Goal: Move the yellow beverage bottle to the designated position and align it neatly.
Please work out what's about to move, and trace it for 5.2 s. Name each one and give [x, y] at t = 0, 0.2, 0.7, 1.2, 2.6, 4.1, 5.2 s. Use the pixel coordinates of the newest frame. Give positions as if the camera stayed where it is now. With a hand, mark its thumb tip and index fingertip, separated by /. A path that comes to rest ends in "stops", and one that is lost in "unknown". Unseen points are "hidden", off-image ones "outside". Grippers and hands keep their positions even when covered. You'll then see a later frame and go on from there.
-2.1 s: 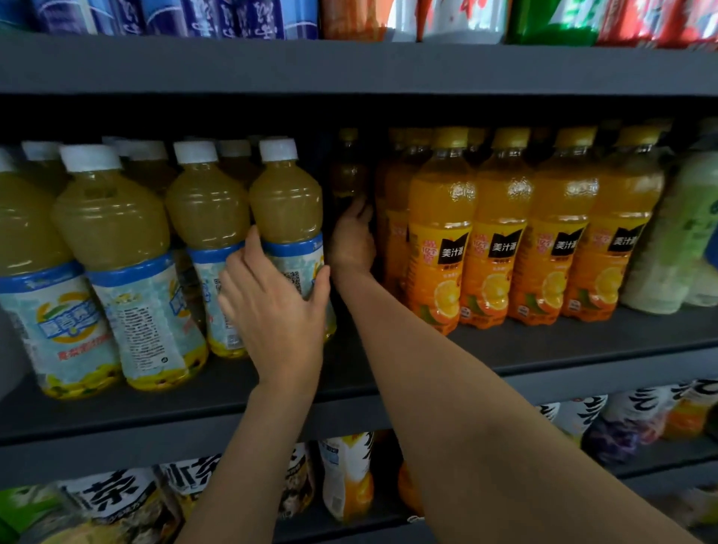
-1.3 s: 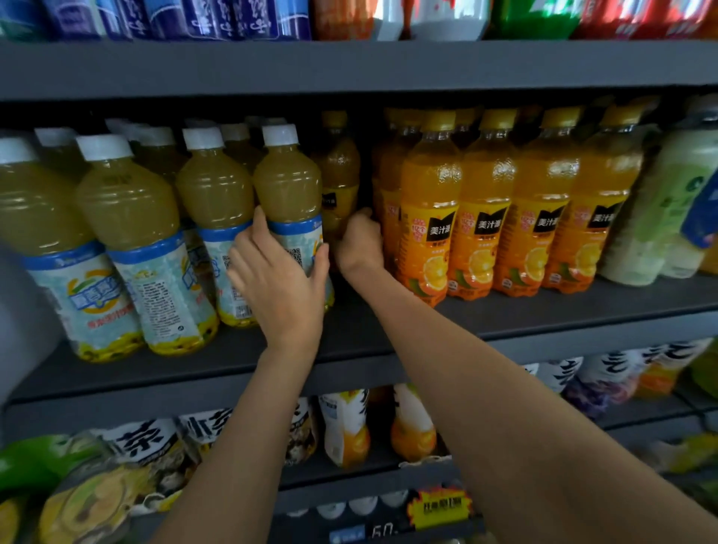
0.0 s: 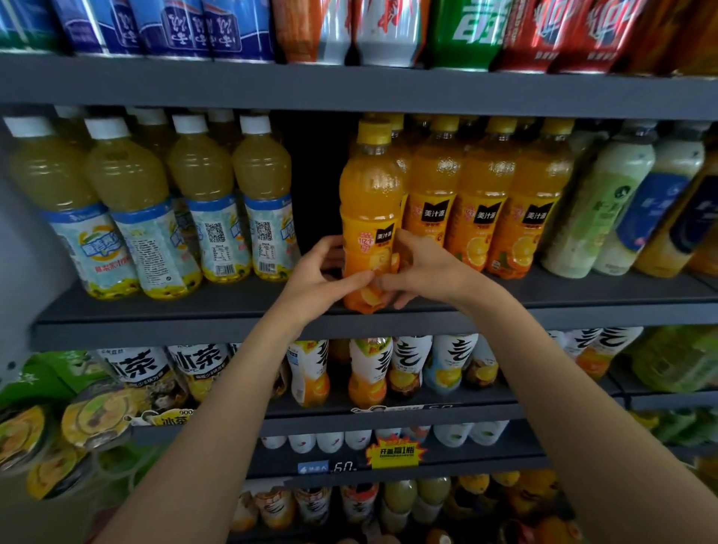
orange juice bottle with yellow cap: [371, 218] [389, 219] [396, 217] [389, 207] [380, 199] [375, 195] [372, 193]
orange juice bottle with yellow cap: [397, 174] [397, 174] [397, 174] [341, 185] [331, 181] stops
left hand: [370, 271]/[355, 237] [377, 273]/[363, 229] [381, 272]/[374, 237] [344, 225]/[311, 202] [334, 219]/[299, 194] [331, 215]/[297, 191] [336, 212]/[300, 197]
right hand: [368, 285]/[368, 244] [374, 282]/[389, 239] [385, 280]/[399, 252] [375, 263]/[388, 239] [364, 248]/[390, 234] [375, 235]/[385, 228] [362, 247]/[387, 248]

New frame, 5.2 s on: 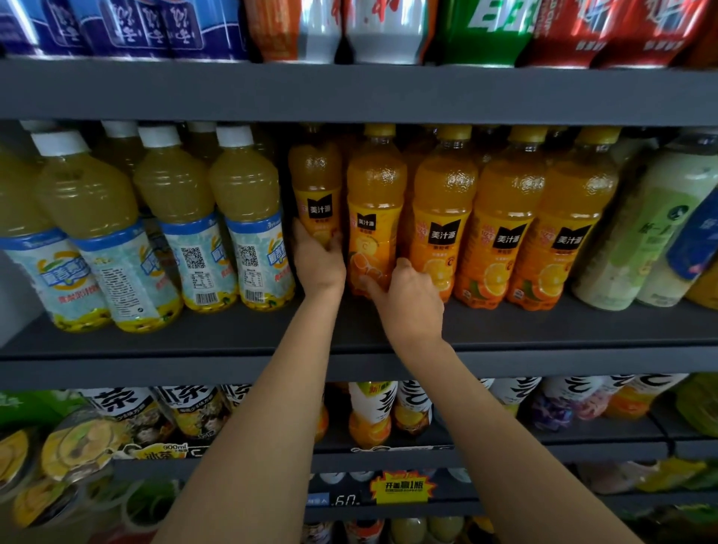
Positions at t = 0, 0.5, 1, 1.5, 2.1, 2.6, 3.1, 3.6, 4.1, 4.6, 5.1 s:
orange juice bottle with yellow cap: [375, 211] [378, 215] [412, 234] [413, 234] [285, 237] [283, 233] [283, 233] [281, 233] [276, 238] [253, 191] [253, 191]
orange juice bottle with yellow cap: [316, 199] [320, 206] [305, 203] [309, 185] stops
orange juice bottle with yellow cap: hidden hidden [369, 200] [370, 199] [373, 205] [375, 203] [375, 199] [366, 202] [358, 241] [307, 264] [302, 264]
left hand: [335, 230]/[296, 212] [335, 244]/[300, 223] [326, 241]/[281, 227] [368, 225]/[350, 206] [308, 261]/[287, 241] [313, 263]/[280, 235] [310, 263]/[282, 237] [305, 263]/[287, 235] [333, 259]/[281, 230] [348, 271]/[288, 239] [336, 275]/[284, 236]
right hand: [362, 272]/[391, 273] [352, 271]/[381, 272] [384, 303]/[411, 309] [384, 304]/[414, 307] [317, 286]/[349, 264] [355, 240]/[370, 238] [359, 241]/[389, 235] [339, 234]/[377, 227] [331, 299]/[370, 274] [362, 258]/[355, 245] [347, 210]/[342, 209]

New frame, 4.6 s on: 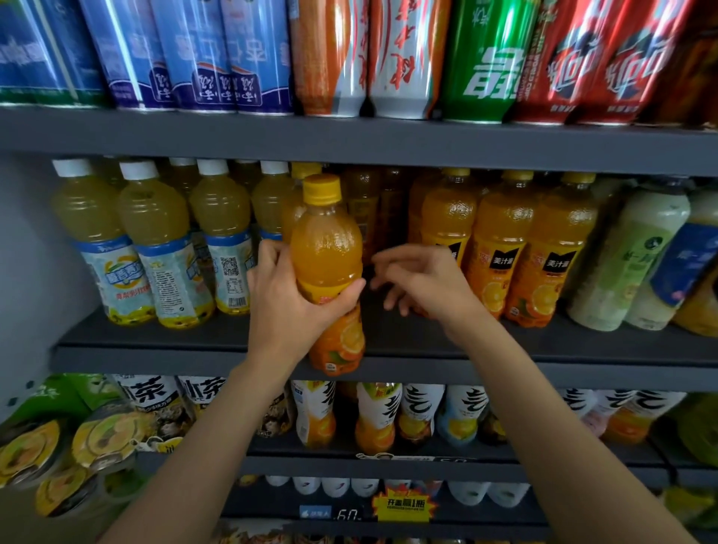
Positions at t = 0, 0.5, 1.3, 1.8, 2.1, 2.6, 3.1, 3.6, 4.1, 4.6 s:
orange juice bottle with yellow cap: [328, 274] [323, 274] [323, 271] [327, 272] [327, 271] [381, 271] [392, 239] [389, 235] [392, 236] [446, 243]
orange juice bottle with yellow cap: [448, 233] [448, 233] [448, 233] [448, 233] [448, 233] [448, 233] [437, 233] [432, 225] [422, 223] [422, 223]
orange juice bottle with yellow cap: [361, 211] [361, 202] [381, 213] [384, 213] [388, 216] hidden hidden hidden hidden [388, 220]
left hand: [363, 278]/[313, 252] [353, 281]/[310, 250] [354, 281]/[311, 246] [356, 282]/[315, 247] [357, 282]/[314, 246] [413, 282]/[355, 255] [416, 235]/[362, 214] [402, 276]/[355, 250] [389, 296]/[361, 272] [439, 299]/[421, 269]
right hand: [375, 271]/[369, 260] [362, 231]/[358, 231] [382, 258]/[391, 246] [368, 275]/[364, 252] [373, 281]/[374, 252] [436, 276]/[458, 288] [434, 279]/[435, 281] [434, 275]/[429, 272] [401, 283]/[405, 277] [441, 285]/[464, 282]

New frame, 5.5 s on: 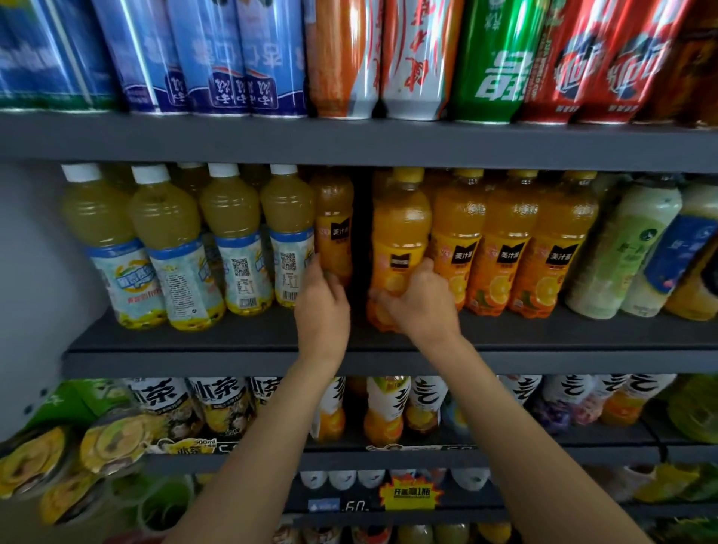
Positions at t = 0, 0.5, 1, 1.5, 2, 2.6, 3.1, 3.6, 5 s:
orange juice bottle with yellow cap: [399, 249] [399, 237] [394, 230] [392, 228] [392, 227] [391, 228] [390, 227] [391, 225] [378, 221]
orange juice bottle with yellow cap: [333, 230] [332, 225] [336, 224] [340, 223] [346, 238] stops
left hand: [328, 272]/[317, 248] [356, 251]/[310, 238] [357, 250]/[311, 240] [359, 245]/[316, 236] [364, 269]/[330, 254] [359, 276]/[333, 255] stops
right hand: [370, 287]/[411, 269] [381, 272]/[409, 257] [397, 268]/[407, 255] [396, 268]/[404, 259] [373, 274]/[399, 263] [366, 264]/[404, 257] [365, 259]/[407, 259] [373, 264]/[409, 263] [361, 261]/[387, 259]

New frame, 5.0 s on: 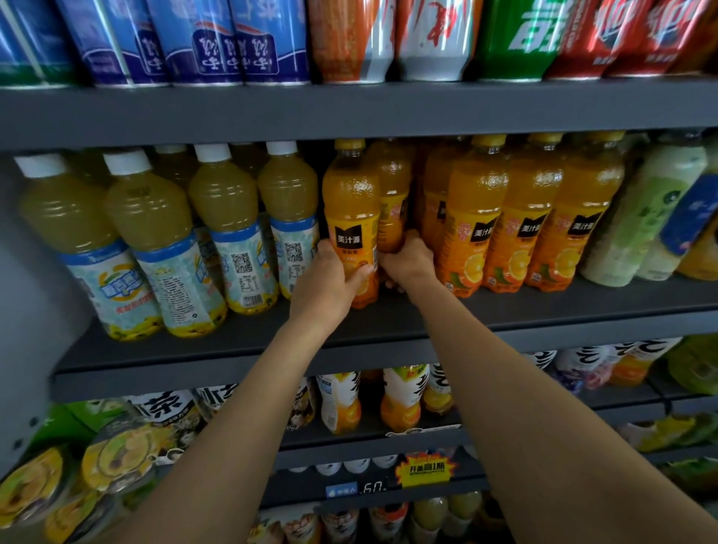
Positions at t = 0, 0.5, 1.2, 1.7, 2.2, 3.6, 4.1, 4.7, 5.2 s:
orange juice bottle with yellow cap: [389, 202] [399, 208] [424, 201] [424, 201] [424, 201] hidden hidden hidden hidden
orange juice bottle with yellow cap: [351, 222] [354, 226] [384, 222] [411, 220] [411, 218] [410, 217] [418, 224] stops
yellow drink bottle with white cap: [291, 220] [291, 220] [291, 220] [291, 220] [291, 220] [291, 220] [296, 223] [348, 213] [334, 203]
yellow drink bottle with white cap: [233, 229] [233, 229] [233, 229] [233, 229] [233, 229] [233, 229] [235, 231] [251, 229] [250, 229]
left hand: [369, 262]/[337, 240] [371, 262]/[338, 244] [401, 257]/[364, 242] [433, 290]/[391, 258] [432, 281]/[389, 256] [469, 276]/[435, 251] [270, 291]/[227, 266] [266, 266]/[213, 246] [266, 266]/[217, 246]
right hand: [368, 245]/[394, 241] [379, 249]/[418, 246] [415, 246]/[427, 259] [449, 280]/[484, 276] [470, 269]/[498, 269] [550, 257]/[582, 248] [289, 282]/[321, 246] [328, 250]/[357, 237] [329, 245]/[351, 234]

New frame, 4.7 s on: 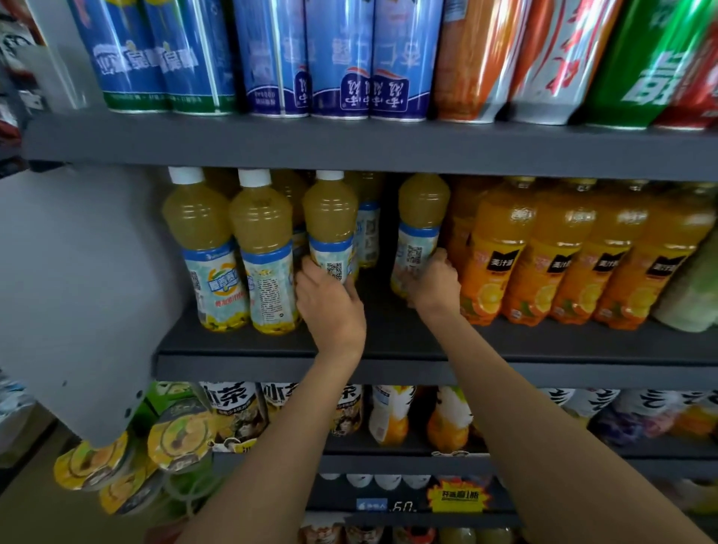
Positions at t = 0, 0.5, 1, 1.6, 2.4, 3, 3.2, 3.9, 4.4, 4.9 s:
yellow drink bottle with white cap: [420, 233] [405, 222] [406, 224] [405, 220] [398, 220] [398, 220] [398, 220] [398, 220] [398, 220] hidden
yellow drink bottle with white cap: [333, 241] [332, 241] [330, 245] [331, 242] [331, 248] [363, 239] [364, 235] [366, 231] stops
yellow drink bottle with white cap: [368, 219] [368, 219] [368, 216] [369, 218] [367, 229] [419, 234] [418, 233] [405, 228] stops
yellow drink bottle with white cap: [266, 252] [266, 252] [266, 252] [266, 252] [266, 252] [266, 252] [266, 252] [266, 252] [266, 250] [425, 256]
left hand: [344, 276]/[299, 254] [344, 276]/[302, 254] [342, 279]/[305, 256] [345, 279]/[308, 255] [347, 288]/[320, 264] [373, 274]/[342, 249] [373, 268]/[337, 253] [349, 270]/[346, 245] [255, 296]/[246, 261] [385, 288]/[377, 251]
right hand: [398, 267]/[425, 257] [397, 262]/[416, 252] [345, 260]/[353, 243] [387, 263]/[393, 265] [351, 272]/[367, 258] [400, 277]/[429, 258] [385, 284]/[396, 262] [361, 270]/[381, 258] [256, 292]/[278, 255] [408, 295]/[432, 261]

